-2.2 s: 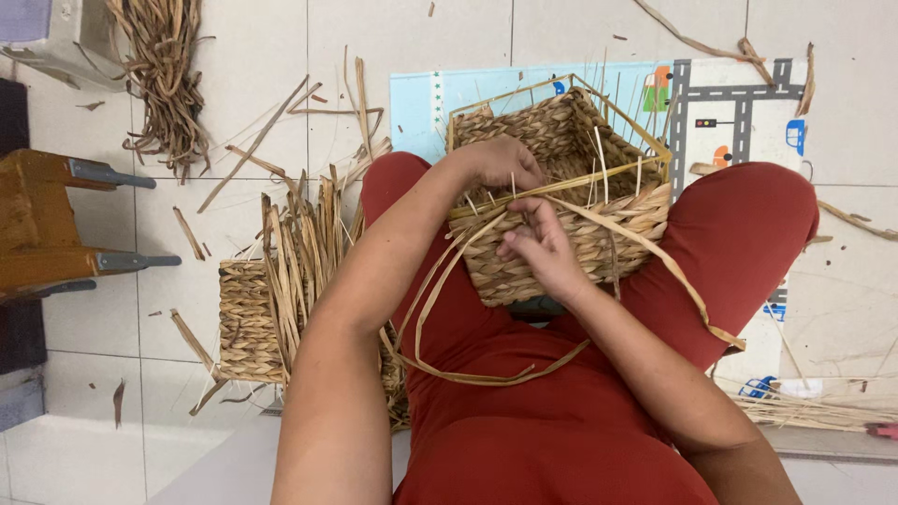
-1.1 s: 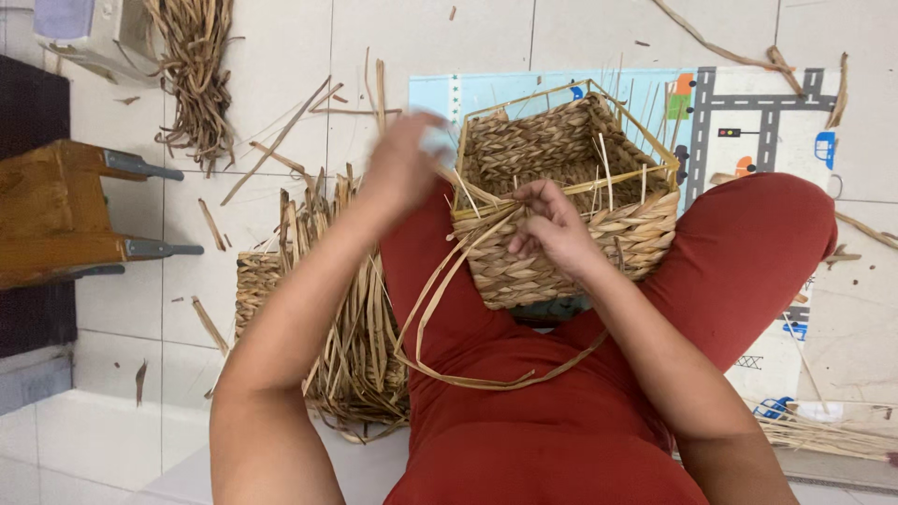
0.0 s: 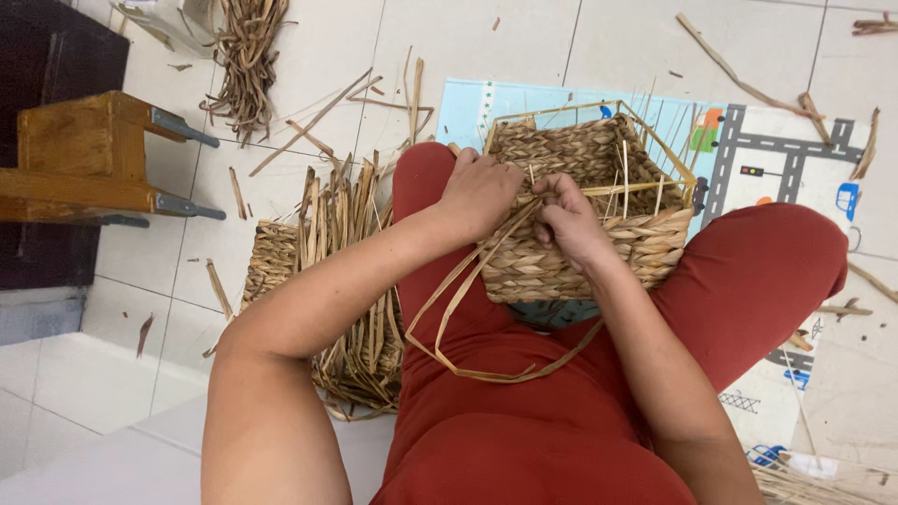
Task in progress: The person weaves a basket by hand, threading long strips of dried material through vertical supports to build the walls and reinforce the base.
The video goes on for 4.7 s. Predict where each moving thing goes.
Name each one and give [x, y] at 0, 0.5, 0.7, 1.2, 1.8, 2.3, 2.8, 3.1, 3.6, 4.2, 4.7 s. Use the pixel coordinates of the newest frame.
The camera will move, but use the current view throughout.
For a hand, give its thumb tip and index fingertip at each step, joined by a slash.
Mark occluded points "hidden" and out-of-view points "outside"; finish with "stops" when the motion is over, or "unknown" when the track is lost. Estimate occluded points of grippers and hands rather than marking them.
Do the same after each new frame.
long dried weaving strips: [512, 222] [514, 222] [509, 224] [505, 221] [508, 221] [500, 227] [439, 202] [505, 183] [489, 204] [513, 259] [550, 259]
left hand: [504, 192]/[509, 187] [500, 209]/[502, 198] [501, 204]/[499, 195] [490, 203]/[488, 205] [487, 220]/[483, 211] [473, 266]/[469, 250] [373, 237]/[371, 213] [492, 164]/[477, 185] [463, 214]/[453, 225] [508, 234]/[513, 221] [520, 224]/[513, 212]
right hand: [541, 212]/[536, 190] [543, 207]/[537, 186] [546, 203]/[539, 184] [546, 200]/[540, 185] [549, 199]/[543, 185] [550, 197]/[544, 184] [549, 196]/[543, 184] [550, 196]/[545, 184] [558, 198]/[552, 185] [532, 201]/[536, 194] [536, 199]/[543, 193]

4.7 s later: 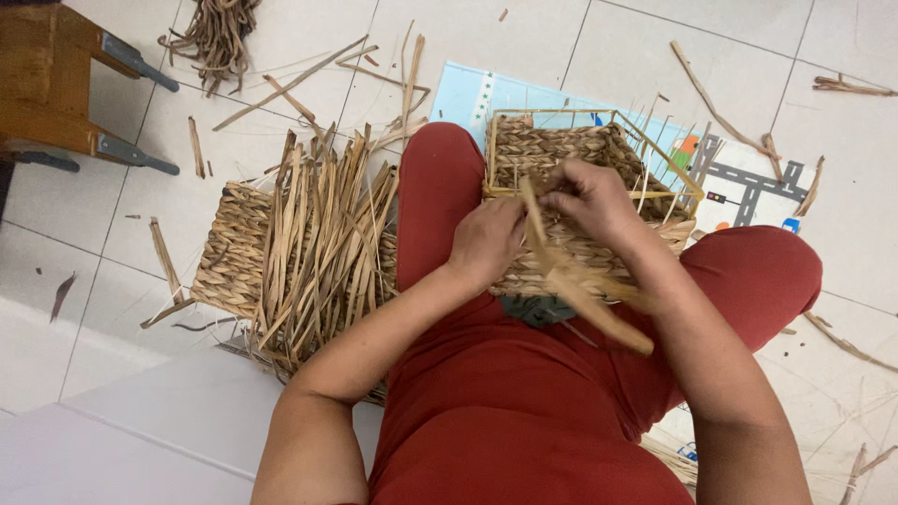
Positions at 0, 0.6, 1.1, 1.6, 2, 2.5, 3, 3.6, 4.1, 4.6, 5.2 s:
woven basket with gold wire frame: [589, 205] [594, 211] [593, 209] [598, 212] [600, 213] [596, 214] [598, 216] [601, 216] [604, 221] [607, 212] [609, 226]
long dried weaving strips: [554, 264] [469, 280] [498, 248] [512, 207] [491, 221] [473, 224] [498, 236] [484, 230] [428, 242] [474, 214] [426, 185]
left hand: [530, 225]/[523, 212] [521, 207]/[523, 202] [495, 220]/[489, 220] [491, 216]/[491, 212] [490, 198]/[488, 196] [524, 208]/[523, 207] [493, 211]/[487, 214] [508, 231]/[495, 221] [494, 221]/[496, 213] [472, 222]/[464, 222] [483, 261]/[479, 233]
right hand: [548, 202]/[556, 198] [543, 212]/[542, 199] [540, 201]/[544, 198] [549, 194]/[550, 184] [522, 203]/[532, 203] [541, 215]/[546, 209] [529, 198]/[533, 198] [531, 193]/[533, 188] [530, 197]/[533, 196] [506, 213]/[520, 210] [514, 217]/[525, 213]

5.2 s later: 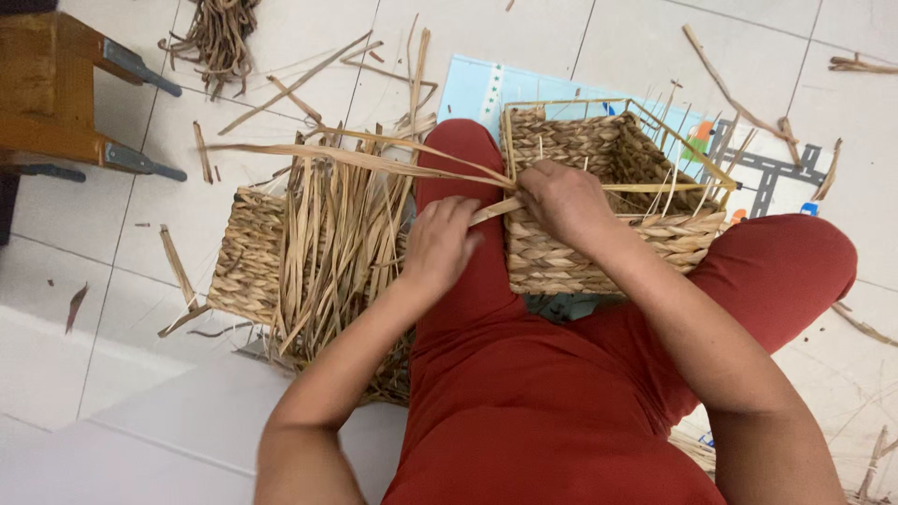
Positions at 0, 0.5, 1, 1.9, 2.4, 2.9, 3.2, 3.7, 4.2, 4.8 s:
woven basket with gold wire frame: [612, 198] [612, 194] [613, 192] [603, 195] [603, 194] [601, 190] [597, 196] [599, 203] [601, 192] [598, 181]
long dried weaving strips: [421, 168] [443, 195] [483, 264] [472, 242] [479, 249] [475, 255] [470, 248] [479, 234] [478, 254] [476, 214]
left hand: [485, 243]/[479, 214] [505, 196]/[509, 184] [520, 195]/[517, 186] [511, 199]/[505, 195] [524, 202]/[523, 196] [508, 216]/[507, 200] [491, 198]/[493, 188] [494, 209]/[491, 198] [475, 223]/[471, 216] [454, 189]/[447, 191]
right hand: [514, 195]/[525, 191] [528, 192]/[533, 186] [532, 209]/[531, 192] [543, 173]/[532, 166] [527, 201]/[517, 205] [519, 204]/[522, 206] [506, 198]/[511, 198] [501, 205]/[507, 228] [516, 173]/[527, 177] [515, 244]/[512, 236]

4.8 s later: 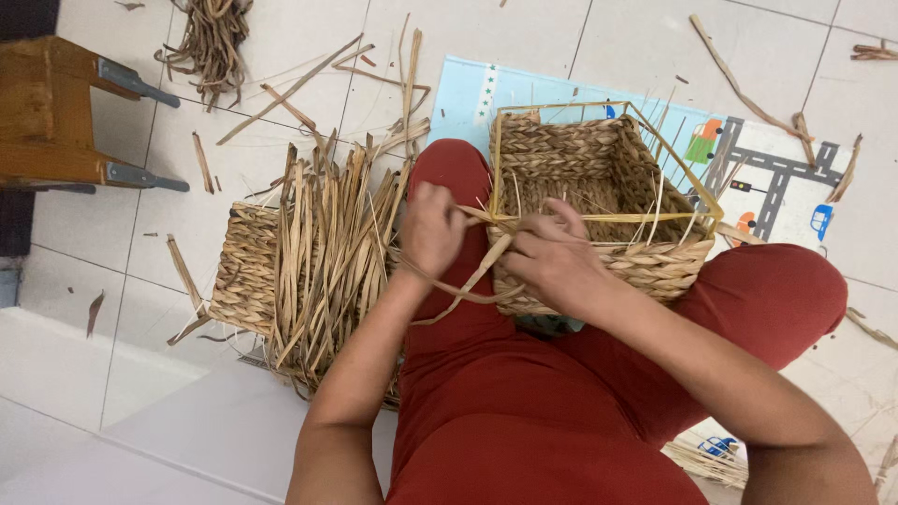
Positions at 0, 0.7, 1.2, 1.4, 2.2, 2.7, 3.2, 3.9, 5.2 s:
woven basket with gold wire frame: [600, 210] [592, 215] [597, 216] [594, 213] [599, 215] [597, 210] [602, 213] [604, 220] [565, 217]
long dried weaving strips: [477, 238] [439, 203] [455, 206] [417, 205] [462, 217] [435, 223] [467, 241] [451, 232] [623, 311]
left hand: [455, 210]/[449, 212] [403, 191]/[397, 188] [418, 192]/[423, 198] [338, 195]/[338, 196] [430, 205]/[439, 202] [279, 196]/[267, 183] [483, 223]/[476, 223] [473, 214]/[470, 209] [413, 130]/[419, 141]
right hand: [516, 272]/[512, 264] [556, 295]/[559, 283] [562, 286]/[565, 267] [586, 278]/[591, 251] [532, 226]/[520, 214] [511, 217]/[510, 201] [523, 207]/[514, 201] [510, 216]/[506, 211] [723, 273]/[736, 268]

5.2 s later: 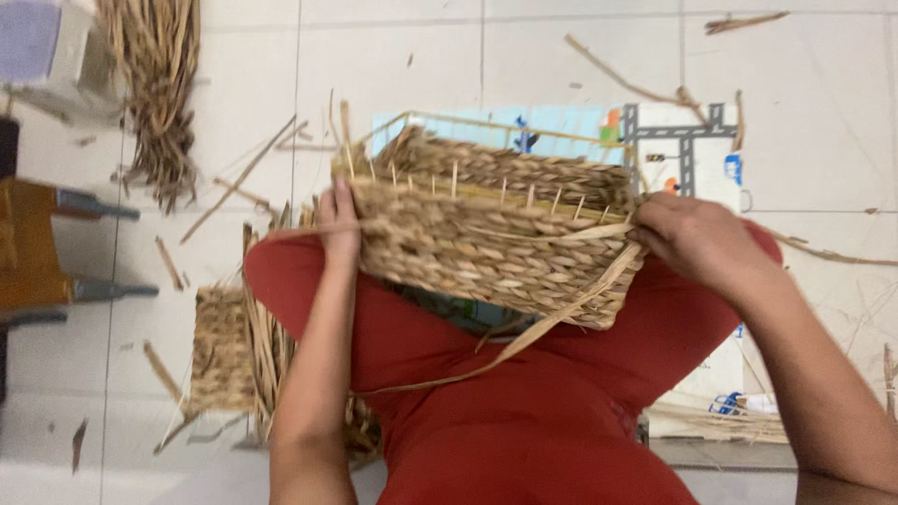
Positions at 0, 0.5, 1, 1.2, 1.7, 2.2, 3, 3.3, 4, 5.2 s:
woven basket with gold wire frame: [491, 224] [481, 217] [481, 214] [482, 212] [483, 220] [476, 230] [469, 231] [464, 227] [467, 231] [469, 236]
long dried weaving strips: [561, 295] [567, 274] [565, 270] [565, 270] [568, 275] [542, 232] [571, 262] [571, 258] [536, 244] [551, 251]
left hand: [340, 184]/[351, 193] [354, 211]/[339, 209] [363, 225]/[339, 222] [365, 227]/[347, 223] [370, 218]/[359, 215] [463, 235]/[469, 222] [554, 215]/[563, 206] [548, 230]/[550, 226] [531, 214]/[527, 212] [544, 217]/[547, 210]
right hand: [634, 235]/[642, 227] [624, 218]/[631, 211] [617, 216]/[622, 209] [616, 215]/[622, 209] [617, 211]/[622, 204] [607, 216]/[613, 205] [595, 223]/[588, 210] [592, 201]/[592, 196] [592, 199]/[591, 193] [573, 223]/[573, 214]

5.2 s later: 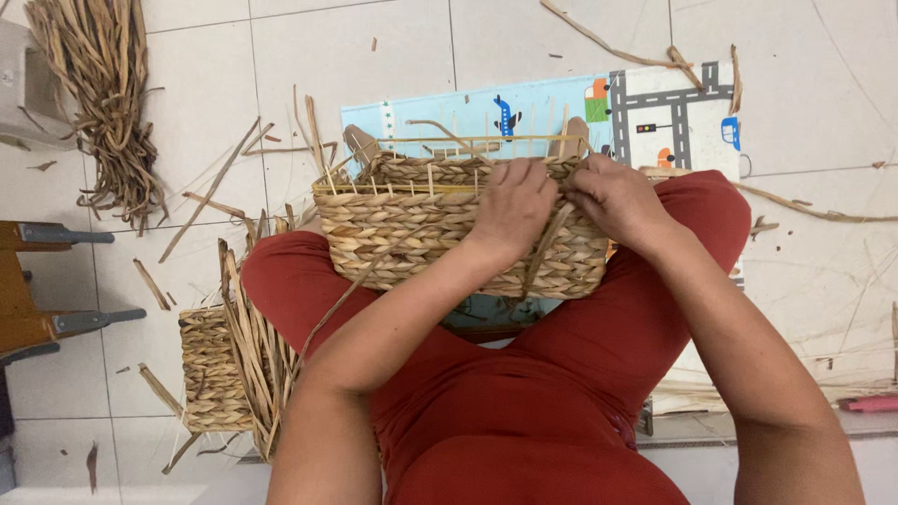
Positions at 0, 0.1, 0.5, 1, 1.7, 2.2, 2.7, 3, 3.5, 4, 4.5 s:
long dried weaving strips: [550, 231] [550, 231] [547, 228] [540, 184] [450, 226] [429, 261] [520, 201] [528, 221] [515, 187] [388, 226] [487, 199]
left hand: [540, 196]/[543, 188] [544, 197]/[546, 189] [514, 221]/[528, 204] [514, 190]/[508, 184] [528, 200]/[538, 173] [531, 196]/[532, 190] [505, 222]/[511, 207] [515, 229]/[511, 220] [508, 190]/[500, 184] [490, 200]/[488, 194] [512, 210]/[517, 205]
right hand: [571, 200]/[570, 189] [570, 195]/[574, 188] [564, 177]/[572, 173] [566, 171]/[571, 165] [561, 187]/[567, 184] [554, 192]/[550, 181] [548, 182]/[546, 173] [550, 180]/[549, 171] [551, 178]/[550, 170] [524, 198]/[531, 192] [540, 201]/[544, 194]

